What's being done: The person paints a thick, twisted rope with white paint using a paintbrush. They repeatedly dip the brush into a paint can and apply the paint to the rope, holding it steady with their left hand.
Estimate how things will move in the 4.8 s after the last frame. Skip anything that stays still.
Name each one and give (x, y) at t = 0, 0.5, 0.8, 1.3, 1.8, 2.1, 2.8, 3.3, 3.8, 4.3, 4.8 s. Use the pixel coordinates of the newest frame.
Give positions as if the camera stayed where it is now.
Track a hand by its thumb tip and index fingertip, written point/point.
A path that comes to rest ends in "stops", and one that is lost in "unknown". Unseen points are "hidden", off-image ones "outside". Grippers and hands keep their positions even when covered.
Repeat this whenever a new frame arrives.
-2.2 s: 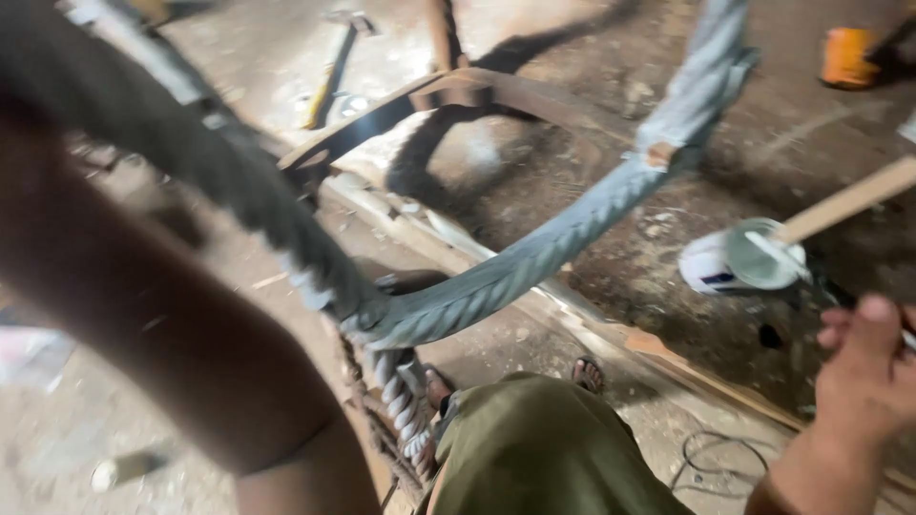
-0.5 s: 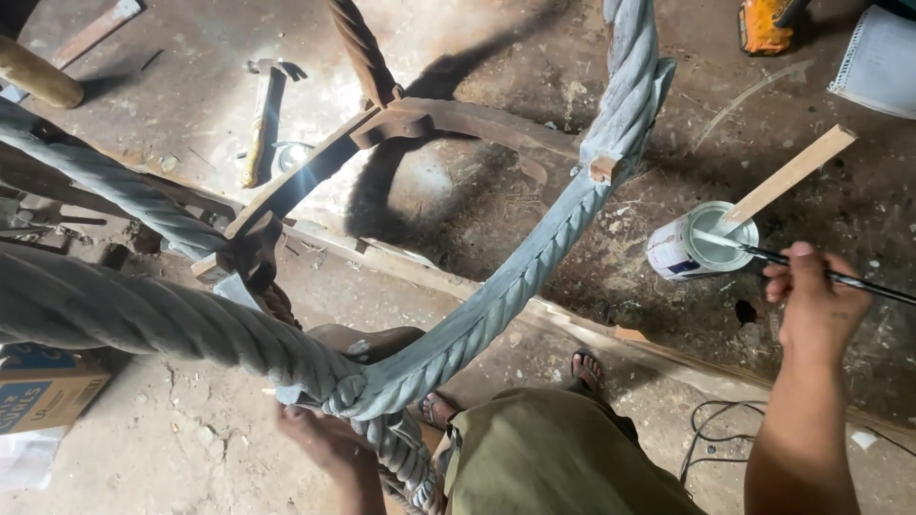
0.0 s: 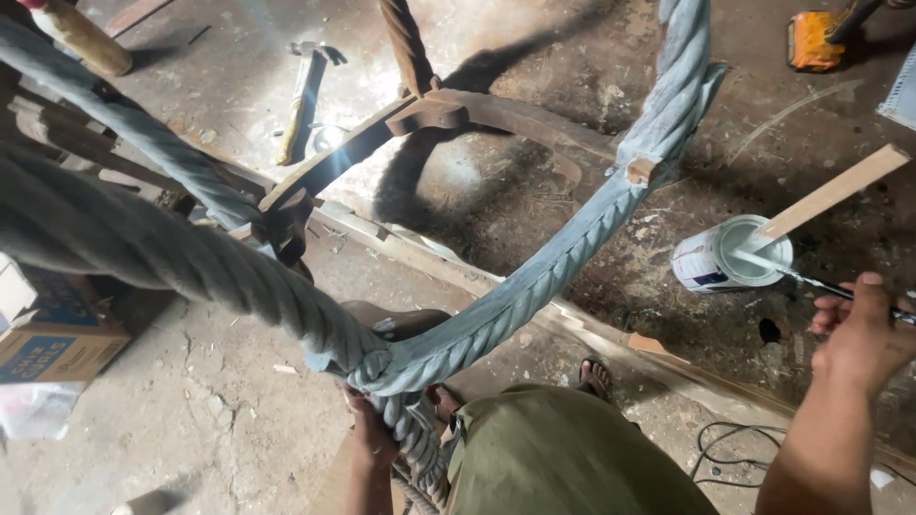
thin black-handled paintbrush: (833, 289) (755, 325) (629, 422) (650, 392) (638, 421) (631, 424) (634, 415) (648, 393) (645, 373) (645, 364) (650, 352)
left hand: (354, 399)/(375, 358) (371, 407)/(431, 382) (385, 418)/(426, 372) (383, 417)/(426, 399) (383, 416)/(426, 380) (385, 414)/(428, 380) (381, 415)/(429, 382) (380, 416)/(394, 437) (383, 415)/(431, 387) stops
right hand: (872, 277)/(854, 290) (828, 360)/(793, 329) (630, 429)/(626, 410) (645, 395)/(645, 380) (616, 426)/(614, 402) (610, 425)/(609, 403) (609, 413)/(610, 396) (637, 392)/(642, 374) (655, 378)/(656, 360) (653, 364)/(655, 352) (651, 347)/(654, 341)

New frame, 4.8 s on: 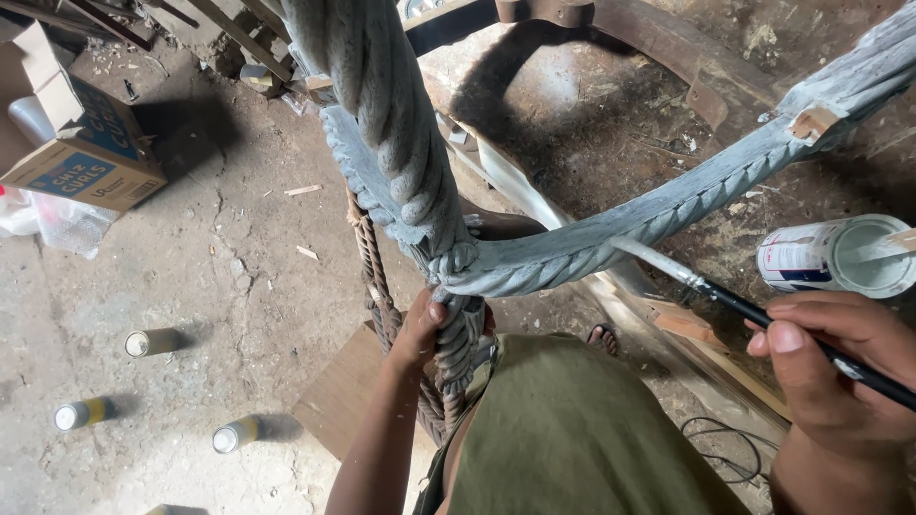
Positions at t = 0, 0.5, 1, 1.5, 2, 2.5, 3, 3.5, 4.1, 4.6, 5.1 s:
thin black-handled paintbrush: (773, 325) (790, 326) (781, 350) (791, 344) (788, 367) (766, 390) (766, 394) (714, 419) (735, 408) (756, 380) (712, 415)
left hand: (443, 309)/(486, 304) (446, 307)/(444, 337) (443, 312)/(489, 301) (443, 315)/(491, 289) (443, 312)/(491, 302) (447, 307)/(501, 316) (436, 307)/(440, 330) (441, 311)/(469, 325) (443, 310)/(482, 317) (442, 309)/(480, 294) (440, 311)/(438, 327)
right hand: (779, 320)/(779, 315) (799, 325)/(801, 313) (779, 342)/(777, 329) (778, 326)/(771, 323) (784, 362)/(783, 333) (743, 375)/(738, 356) (753, 389)/(742, 363) (696, 416)/(689, 392) (714, 397)/(705, 379) (726, 367)/(719, 351) (699, 407)/(689, 390)

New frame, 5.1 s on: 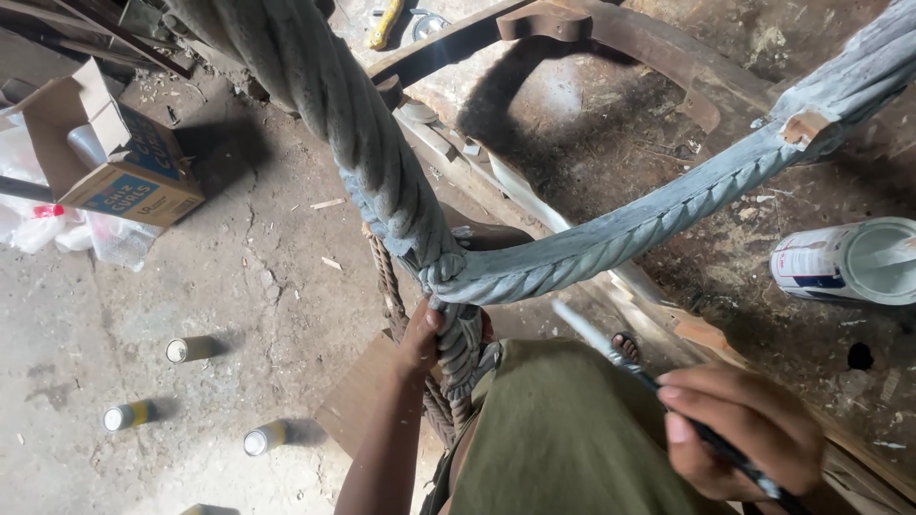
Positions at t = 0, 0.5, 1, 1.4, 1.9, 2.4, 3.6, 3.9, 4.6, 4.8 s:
thin black-handled paintbrush: (690, 419) (686, 424) (695, 417) (679, 414) (660, 416) (677, 402) (754, 405) (725, 417) (731, 411) (746, 402)
left hand: (435, 318)/(437, 335) (437, 317)/(475, 286) (433, 318)/(486, 302) (431, 320)/(483, 299) (435, 320)/(488, 302) (435, 319)/(488, 301) (429, 318)/(473, 316) (433, 318)/(446, 332) (430, 317)/(441, 336) (436, 319)/(474, 333)
right hand: (677, 412)/(667, 395) (678, 425)/(670, 405) (688, 426)/(688, 403) (681, 423)/(678, 402) (661, 423)/(659, 403) (677, 406)/(672, 398) (740, 393)/(729, 373) (702, 397)/(700, 380) (705, 390)/(699, 380) (733, 385)/(722, 368)

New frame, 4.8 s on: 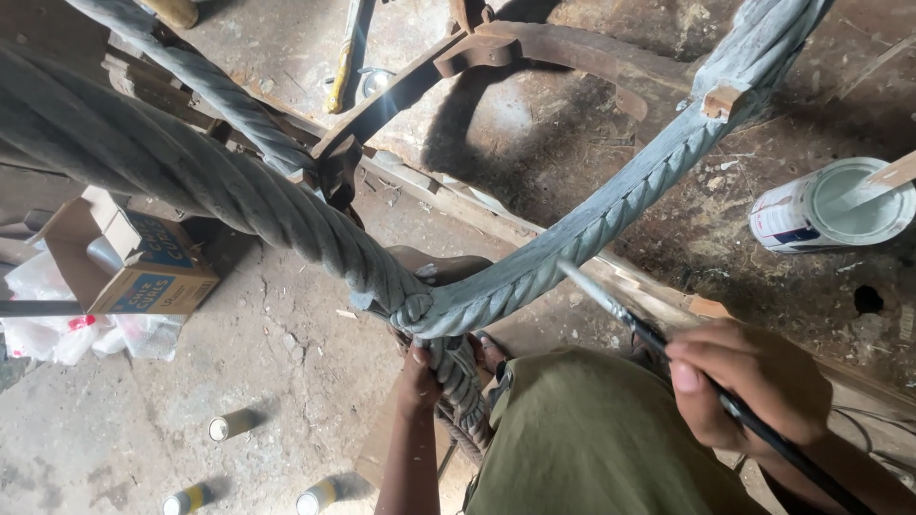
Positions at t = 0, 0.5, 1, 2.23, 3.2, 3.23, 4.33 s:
thin black-handled paintbrush: (701, 379) outside outside (769, 343) (625, 388) (629, 383) (603, 407)
left hand: (421, 354)/(466, 359) (418, 357)/(464, 336) (418, 351)/(473, 342) (418, 352)/(433, 374) (419, 352)/(465, 314) (419, 352)/(465, 314) (418, 353)/(462, 322)
right hand: (684, 365)/(676, 350) outside outside/(899, 194) (825, 375)/(786, 362) (601, 390)/(604, 369) (608, 390)/(611, 369) (590, 411)/(593, 395)

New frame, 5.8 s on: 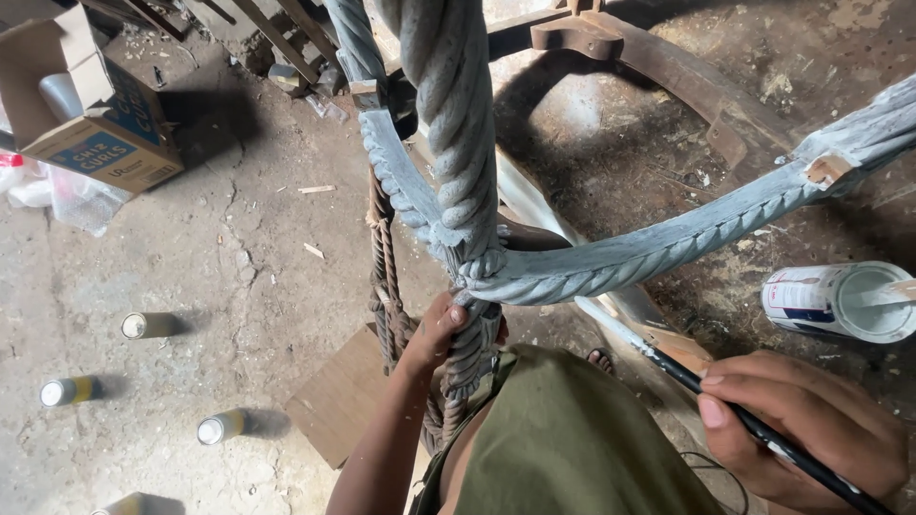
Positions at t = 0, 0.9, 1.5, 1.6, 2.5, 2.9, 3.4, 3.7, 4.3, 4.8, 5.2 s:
thin black-handled paintbrush: (730, 405) (758, 350) (754, 343) (763, 341) (765, 341) (777, 335) (766, 336) (772, 336) (758, 385) (765, 373) (778, 393)
left hand: (466, 314)/(489, 324) (463, 309)/(493, 311) (463, 311)/(466, 326) (464, 313)/(480, 318) (465, 311)/(487, 319) (463, 311)/(490, 327) (464, 307)/(452, 342) (465, 309)/(456, 338) (467, 310)/(498, 327) (468, 310)/(497, 318) (463, 314)/(502, 304)
right hand: (705, 403)/(708, 383) (749, 355)/(751, 331) (745, 347)/(746, 323) (749, 345)/(750, 320) (748, 340)/(750, 319) (759, 341)/(760, 315) (751, 345)/(751, 308) (756, 339)/(755, 315) (742, 394)/(736, 364) (729, 373)/(733, 353) (747, 378)/(742, 368)

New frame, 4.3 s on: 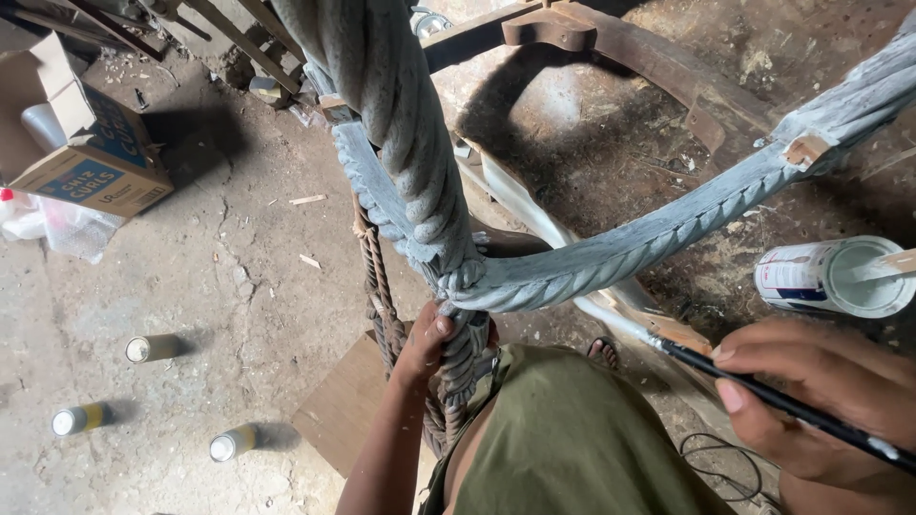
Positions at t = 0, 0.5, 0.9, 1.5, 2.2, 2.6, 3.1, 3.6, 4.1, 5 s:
thin black-handled paintbrush: (744, 382) (751, 370) (764, 391) outside outside outside outside (811, 379) (732, 371) (733, 372)
left hand: (452, 322)/(487, 334) (453, 321)/(486, 324) (449, 325)/(491, 310) (429, 328)/(470, 311) (414, 349)/(458, 346) (430, 324)/(482, 310) (465, 316)/(493, 327) (443, 321)/(483, 308) (449, 321)/(480, 318) (443, 318)/(469, 286)
right hand: (729, 393)/(721, 361) (714, 372)/(717, 351) (731, 377)/(726, 366) outside outside outside outside (843, 418)/(825, 399) (697, 368)/(701, 350) (700, 372)/(701, 351)

